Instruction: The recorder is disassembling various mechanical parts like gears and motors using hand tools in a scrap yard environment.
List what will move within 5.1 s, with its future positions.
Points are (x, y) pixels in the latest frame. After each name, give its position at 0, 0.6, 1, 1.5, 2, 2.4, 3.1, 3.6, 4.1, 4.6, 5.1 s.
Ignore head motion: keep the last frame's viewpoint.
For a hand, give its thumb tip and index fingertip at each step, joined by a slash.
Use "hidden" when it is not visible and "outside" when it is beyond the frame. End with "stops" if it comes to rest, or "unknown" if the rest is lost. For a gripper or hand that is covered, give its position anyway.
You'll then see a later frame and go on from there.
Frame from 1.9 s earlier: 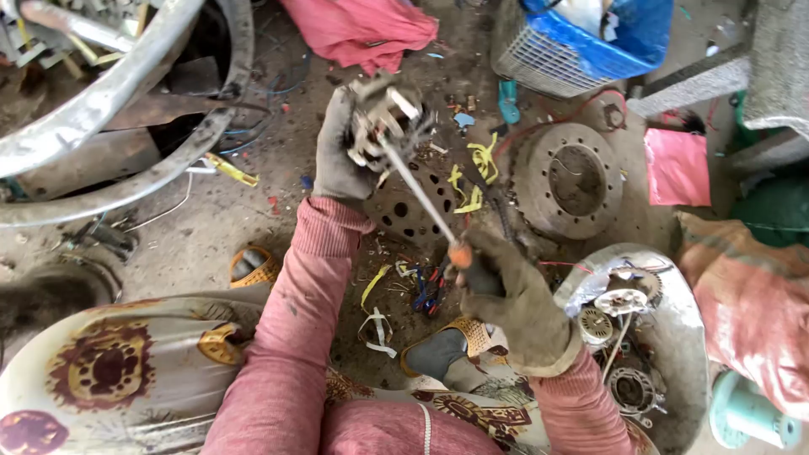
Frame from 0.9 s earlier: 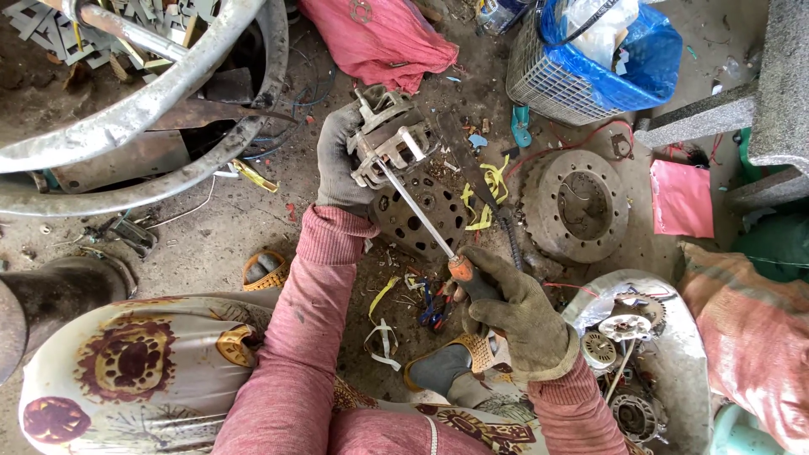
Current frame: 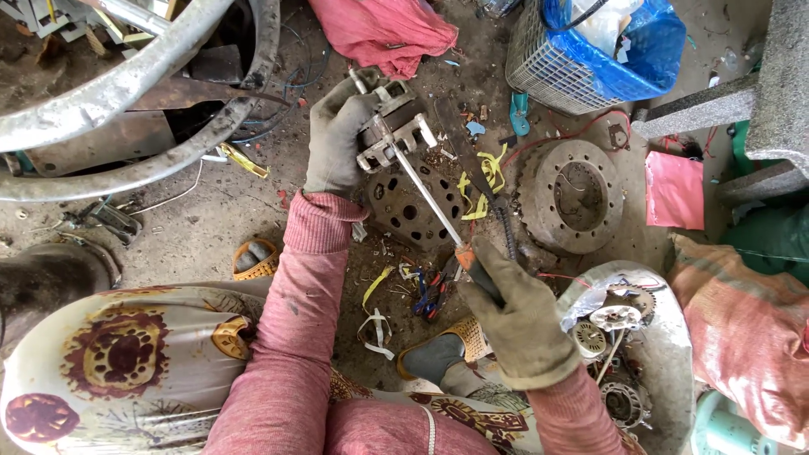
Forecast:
small metal electric motor: (392, 124) (400, 133) (412, 146) (435, 245) (430, 211) (436, 204) (440, 202) (440, 206) (437, 204) (447, 200) (452, 187)
screwdriver with orange and black handle: (458, 243) (464, 235) (481, 241) (505, 237) (503, 192) (515, 156) (487, 156) (488, 162) (491, 152) (497, 160) (492, 135)
left hand: (367, 102)/(378, 75) (373, 107)/(386, 100) (382, 121)/(391, 121) (424, 204)/(432, 222) (434, 185)/(421, 181) (446, 235)/(415, 177) (457, 217)/(429, 171) (450, 222)/(429, 177) (452, 231)/(421, 168) (455, 224)/(431, 170) (459, 210)/(442, 161)
right hand: (465, 290)/(481, 239) (466, 264)/(482, 224) (512, 293)/(509, 235) (519, 252)/(524, 244) (511, 202)/(512, 194) (511, 159)/(518, 146) (486, 157)/(510, 157) (493, 170)/(516, 167) (500, 162)/(499, 143) (535, 185)/(499, 176) (506, 141)/(501, 136)

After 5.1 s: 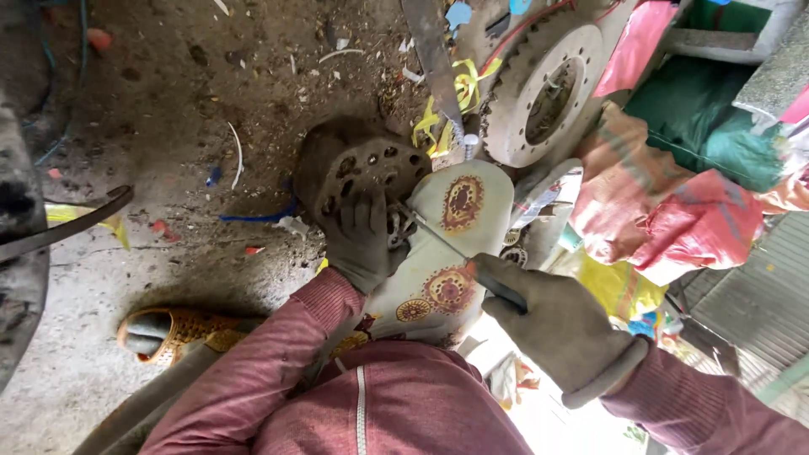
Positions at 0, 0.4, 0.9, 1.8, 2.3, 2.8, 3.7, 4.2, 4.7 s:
small metal electric motor: (394, 225) (398, 224) (398, 228) (403, 226) (402, 217) (401, 223) (369, 219) (354, 210) (350, 228)
screwdriver with orange and black handle: (465, 259) (462, 258) (458, 266) (469, 260) (459, 253) (465, 252) (522, 319) (480, 204) (434, 206)
hammer with metal pipe handle: (455, 237) (455, 237) (455, 237) (455, 237) (455, 237) (455, 237) (455, 237) (461, 216) (467, 193)
left hand: (405, 249)/(377, 189) (407, 248)/(382, 194) (408, 247)/(384, 197) (412, 247)/(389, 192) (409, 237)/(386, 187) (420, 244)/(385, 188) (383, 250)/(345, 186) (371, 241)/(323, 181) (342, 224)/(330, 180)
right hand: (488, 302)/(476, 258) (489, 310)/(474, 260) (482, 302)/(508, 288) (497, 315)/(485, 270) (492, 322)/(468, 263) (489, 306)/(472, 256) (536, 337)/(540, 322) (486, 222)/(485, 206) (456, 219)/(466, 220)

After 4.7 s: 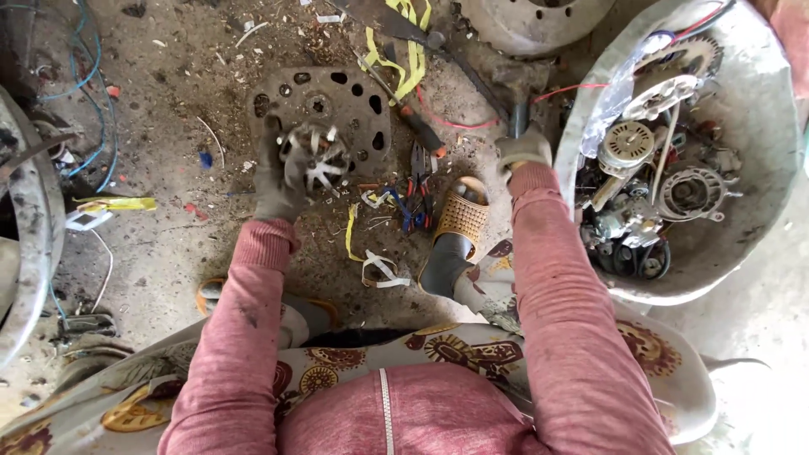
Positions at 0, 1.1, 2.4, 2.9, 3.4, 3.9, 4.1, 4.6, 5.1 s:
small metal electric motor: (316, 155) (321, 123) (282, 126) (291, 127) (300, 130) (293, 133) (306, 129) (294, 110) (296, 124)
hammer with metal pipe handle: (520, 114) (388, 102) (308, 157) (283, 159) (270, 174) (256, 187) (190, 208) (141, 225) (285, 162)
left hand: (301, 151)/(270, 111) (346, 168)/(284, 100) (321, 161)/(239, 77) (327, 151)/(253, 93) (334, 167)/(261, 113) (336, 182)/(258, 110) (328, 164)/(262, 116) (324, 139)/(272, 98) (331, 164)/(269, 105)
right hand: (500, 141)/(522, 140) (382, 149)/(388, 123) (335, 186)/(351, 138) (333, 188)/(352, 157) (329, 193)/(347, 165) (326, 198)/(339, 160) (338, 178)/(350, 146) (314, 207)/(326, 150) (379, 188)/(372, 179)

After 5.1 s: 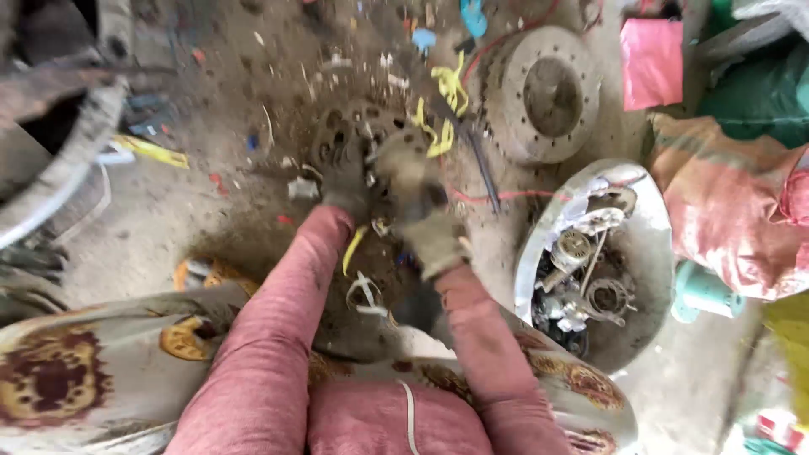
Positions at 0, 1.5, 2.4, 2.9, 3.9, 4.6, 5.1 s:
small metal electric motor: (374, 162) (381, 175) (395, 178) stops
screwdriver with orange and black handle: hidden (442, 177) (460, 182) (461, 244) (459, 247) stops
hammer with metal pipe handle: (417, 181) (505, 210) (505, 230) stops
left hand: (391, 201)/(357, 142) (382, 197)/(366, 149) (395, 216)/(377, 142) (399, 203)/(389, 153) (405, 206)/(398, 146) (401, 208)/(392, 156) (401, 208)/(392, 158)
right hand: (421, 232)/(417, 223) (485, 220)/(513, 222) (460, 212)/(470, 194) (465, 299)/(458, 264) (468, 291)/(454, 265) (466, 280)/(454, 258) (468, 277)/(457, 252)

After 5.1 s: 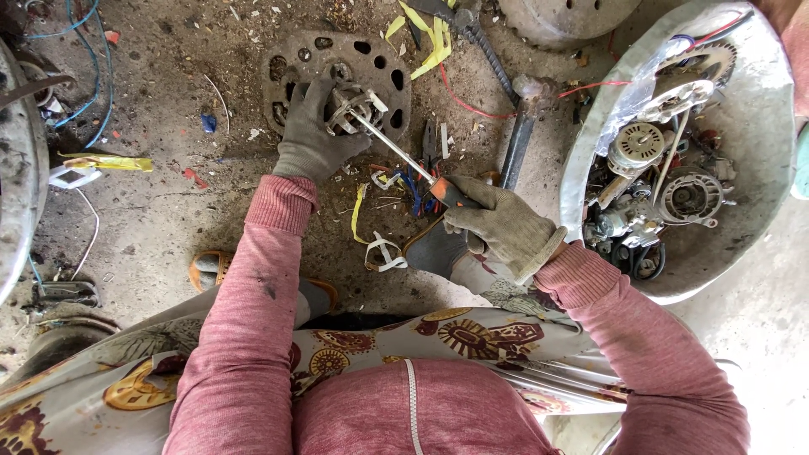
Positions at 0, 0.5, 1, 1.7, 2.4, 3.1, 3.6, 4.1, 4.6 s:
small metal electric motor: (354, 109) (361, 116) (359, 116) (363, 114) (361, 126) (367, 114) stops
screwdriver with orange and black handle: (431, 181) (432, 184) (434, 181) (437, 179) (451, 170) (452, 168) (453, 146) (458, 130) (459, 148)
left hand: (368, 143)/(336, 80) (364, 148)/(341, 87) (367, 151)/(329, 79) (367, 147)/(331, 74) (359, 80)/(365, 88) (363, 93)/(371, 94) (363, 94)/(370, 95) (363, 86)/(369, 87) (362, 76)/(368, 80)
right hand: (458, 215)/(444, 183) (445, 224)/(437, 198) (447, 220)/(452, 184) (501, 173)/(474, 172) (482, 197)/(468, 178) (493, 211)/(476, 186) (470, 195)/(468, 170) (485, 163)/(467, 146) (516, 175)/(527, 183)

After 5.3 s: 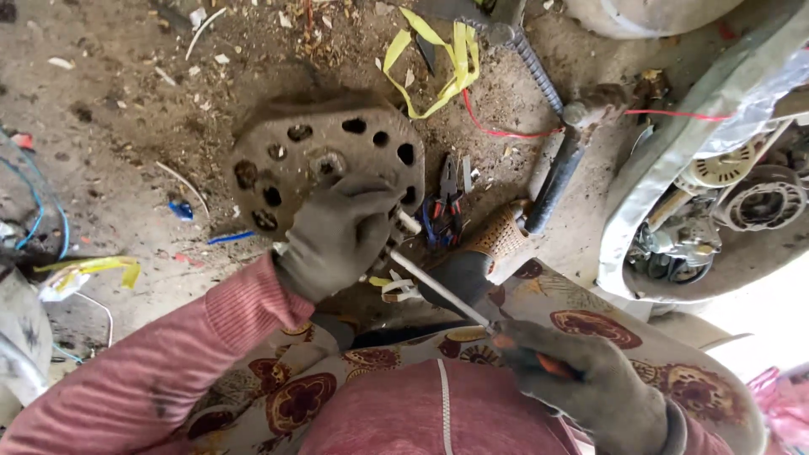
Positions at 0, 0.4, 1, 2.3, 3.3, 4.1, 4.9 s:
small metal electric motor: (383, 234) (386, 233) (380, 234) (412, 256) (341, 239) (330, 242) (328, 203)
screwdriver with orange and black handle: (489, 326) (500, 315) (495, 304) (632, 279) (497, 181) stops
hammer with metal pipe handle: (566, 154) (566, 154) (566, 154) (566, 154) (605, 171) (433, 261) (717, 172)
left hand: (379, 211)/(393, 198) (374, 214)/(396, 195) (371, 217)/(387, 205) (416, 225)/(409, 192) (370, 253)/(268, 213) (370, 255)/(257, 230) (353, 231)/(254, 180)
right hand: (526, 389)/(503, 328) (544, 384)/(519, 331) (536, 377)/(512, 323) (626, 315)/(641, 255) (605, 204)/(598, 196) (411, 360)/(444, 324) (468, 261)/(472, 231)

